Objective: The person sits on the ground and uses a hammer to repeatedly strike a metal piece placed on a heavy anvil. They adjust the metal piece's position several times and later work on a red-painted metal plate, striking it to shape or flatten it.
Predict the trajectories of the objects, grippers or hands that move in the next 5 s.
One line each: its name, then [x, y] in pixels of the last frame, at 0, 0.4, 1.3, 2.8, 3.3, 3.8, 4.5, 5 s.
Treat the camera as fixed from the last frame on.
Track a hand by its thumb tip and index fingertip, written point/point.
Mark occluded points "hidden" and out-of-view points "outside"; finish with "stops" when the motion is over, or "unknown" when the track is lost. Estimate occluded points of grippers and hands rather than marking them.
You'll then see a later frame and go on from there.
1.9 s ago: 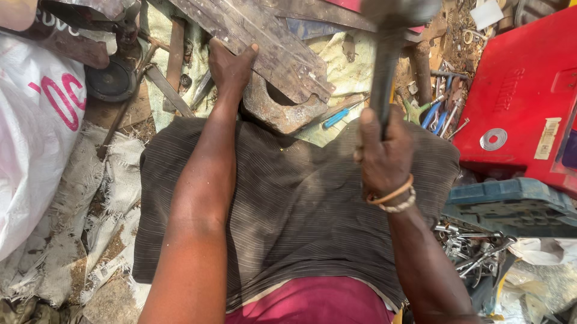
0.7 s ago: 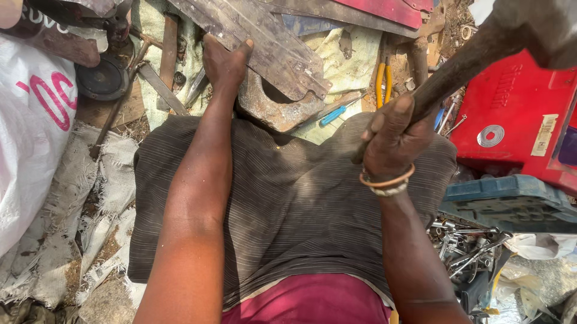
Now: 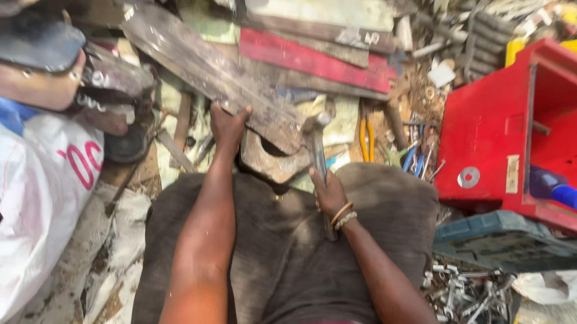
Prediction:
steel hammer: [319, 162] [320, 162] [311, 154] [404, 122] [309, 149] [304, 139] [311, 142] [307, 134]
gray-brown metal fan blade: [215, 79] [226, 76] [223, 82] [227, 85] [214, 88] [218, 87] [215, 88] [213, 77]
left hand: [249, 105]/[222, 98] [250, 105]/[238, 107] [234, 102]/[224, 98] [226, 94]/[199, 92] [230, 101]/[209, 101] [231, 99]/[202, 103] [228, 94]/[203, 98] [229, 100]/[207, 103]
right hand: [309, 167]/[313, 176] [312, 170]/[313, 181] [298, 168]/[301, 175] [384, 169]/[373, 170] [300, 167]/[305, 183] [297, 154]/[299, 169] [306, 160]/[312, 177] [301, 160]/[308, 176]

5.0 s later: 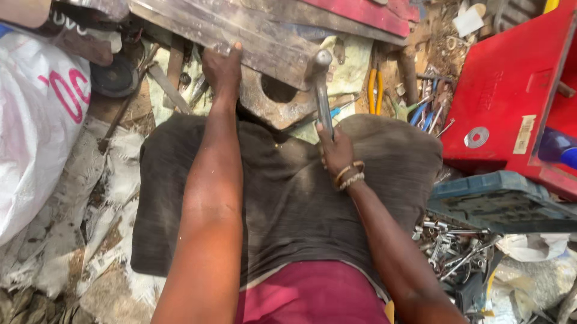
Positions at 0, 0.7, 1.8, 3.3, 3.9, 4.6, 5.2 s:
steel hammer: [324, 103] [367, 121] [432, 85] [284, 154] stops
gray-brown metal fan blade: [230, 34] [242, 54] [255, 64] [255, 49] [237, 32] [234, 37] [226, 43]
steel chisel punch: [198, 91] [198, 91] [198, 91] [226, 76] [231, 71] [242, 73] [230, 78]
left hand: [245, 61]/[222, 63] [257, 73]/[225, 69] [263, 73]/[239, 77] [220, 91]/[207, 77] [208, 78]/[202, 75] [225, 90]/[218, 87] [220, 90]/[209, 87]
right hand: [317, 129]/[322, 147] [357, 150]/[347, 167] [384, 110]/[372, 117] [333, 117]/[352, 88] [313, 94]/[319, 79] [310, 93]/[305, 79] [286, 103]/[286, 75]

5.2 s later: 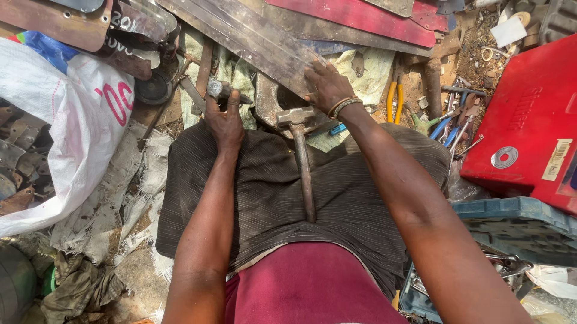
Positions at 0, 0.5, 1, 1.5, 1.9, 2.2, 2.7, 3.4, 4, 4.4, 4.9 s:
steel hammer: [302, 155] [302, 155] [302, 155] [302, 155] [302, 155] [302, 155] [302, 155] [370, 97] [418, 35] [356, 68] [350, 63]
steel chisel punch: [228, 93] [276, 49] [305, 46] [305, 46] [305, 49] [305, 49] [309, 48] [308, 50] [305, 44] [301, 45] [308, 46]
left hand: [237, 89]/[227, 85] [292, 45]/[287, 34] [304, 54]/[308, 42] [301, 53]/[308, 41] [302, 56]/[308, 39] [303, 56]/[307, 32] [312, 57]/[313, 40] [313, 59]/[315, 47] [314, 60]/[314, 51] [313, 55]/[312, 47] [318, 61]/[318, 50]
right hand: [307, 99]/[309, 70] [310, 103]/[305, 61] [310, 107]/[309, 67] [310, 109]/[311, 69] [309, 109]/[311, 70] [310, 108]/[311, 68] [311, 109]/[313, 70] [352, 118]/[360, 100] [384, 75]/[426, 33] [347, 88]/[354, 75] [343, 91]/[351, 78]

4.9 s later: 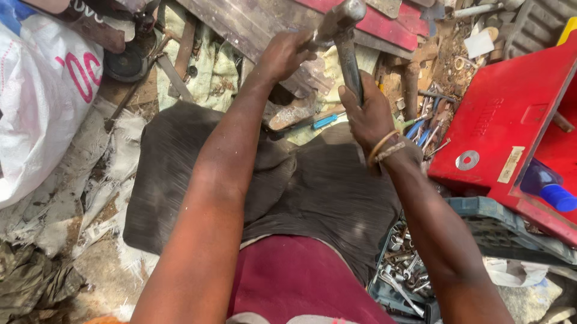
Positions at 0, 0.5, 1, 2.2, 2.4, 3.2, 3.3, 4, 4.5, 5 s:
steel hammer: [349, 65] [346, 69] [352, 59] [313, 159] [300, 153] [300, 153] [300, 153] [300, 153] [310, 146] [323, 104]
gray-brown metal fan blade: [245, 29] [245, 29] [245, 29] [258, 38] [259, 39] [243, 13] [235, 10] [250, 17] [249, 23] [239, 25]
steel chisel punch: [307, 45] [305, 39] [305, 46] [221, 57] [223, 67] [230, 62] [227, 61] [231, 58] stops
left hand: [315, 60]/[315, 50] [315, 56]/[311, 47] [308, 59]/[308, 46] [238, 49]/[229, 57] [239, 55]/[219, 64] [242, 44]/[225, 44] [238, 41]/[222, 39] [250, 48]/[235, 45] [254, 53]/[238, 44] [253, 58]/[228, 47]
right hand: [347, 92]/[353, 80] [346, 94]/[352, 87] [361, 61]/[374, 51] [317, 167]/[313, 170] [336, 134]/[356, 122] [326, 82]/[341, 70] [319, 83]/[333, 69] [319, 95]/[325, 88] [314, 144]/[311, 156] [329, 117]/[341, 96]

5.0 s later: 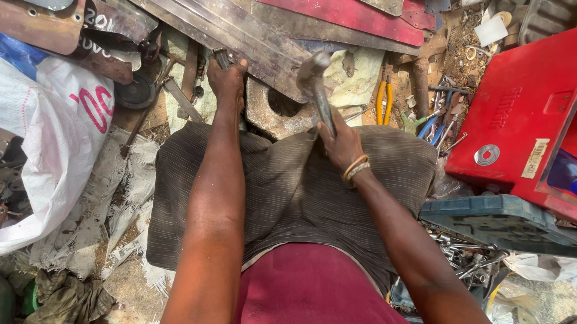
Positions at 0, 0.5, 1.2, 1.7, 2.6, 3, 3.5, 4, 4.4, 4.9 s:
steel hammer: [323, 103] [319, 104] [351, 135] [329, 100] [327, 110] [323, 111] [322, 114] [345, 104] [480, 93] [519, 111]
gray-brown metal fan blade: [227, 36] [223, 31] [222, 37] [213, 43] [249, 44] stops
steel chisel punch: [225, 65] [223, 64] [216, 74] [212, 79] [257, 54] [299, 47] [296, 50] [313, 50] [317, 53] [315, 58]
left hand: [246, 66]/[221, 57] [245, 65]/[229, 63] [236, 62]/[216, 56] [235, 61]/[208, 51] [268, 54]/[265, 50] [312, 51]/[305, 55] [311, 51]/[305, 52] [322, 62]/[323, 53] [325, 66]/[322, 57] [323, 68]/[321, 52]
right hand: [326, 119]/[337, 96] [318, 123]/[328, 104] [347, 148]/[355, 129] [331, 114]/[340, 95] [325, 132]/[338, 110] [322, 131]/[335, 110] [322, 130]/[335, 110] [340, 122]/[337, 120] [441, 80]/[443, 71] [465, 81]/[455, 79]

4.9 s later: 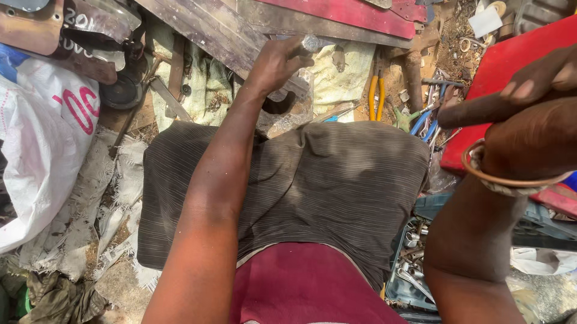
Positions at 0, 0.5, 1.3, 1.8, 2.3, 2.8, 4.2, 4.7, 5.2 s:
steel hammer: [509, 103] [493, 103] [410, 49] [464, 38] [326, 151] [313, 152] [313, 98] [312, 108] [309, 112]
gray-brown metal fan blade: [221, 34] [221, 34] [221, 34] [221, 34] [241, 29] [241, 30] [233, 25] [227, 32] [227, 32]
steel chisel punch: [303, 50] [302, 54] [308, 45] [302, 39] [244, 40] [198, 53] [202, 40] [220, 36] [290, 43]
left hand: [312, 60]/[309, 44] [307, 59]/[307, 48] [318, 52]/[311, 46] [313, 50]/[302, 38] [227, 17]/[235, 25] [220, 51]/[208, 46] [228, 51]/[216, 48] [231, 37]/[227, 34] [304, 48]/[300, 24]
right hand: [450, 73]/[441, 70] [471, 58]/[457, 70] [353, 76]/[360, 91] [403, 45]/[401, 53] [323, 154]/[322, 168] [312, 158]/[309, 173] [307, 123]/[314, 130] [304, 126]/[310, 134] [303, 126]/[308, 134]

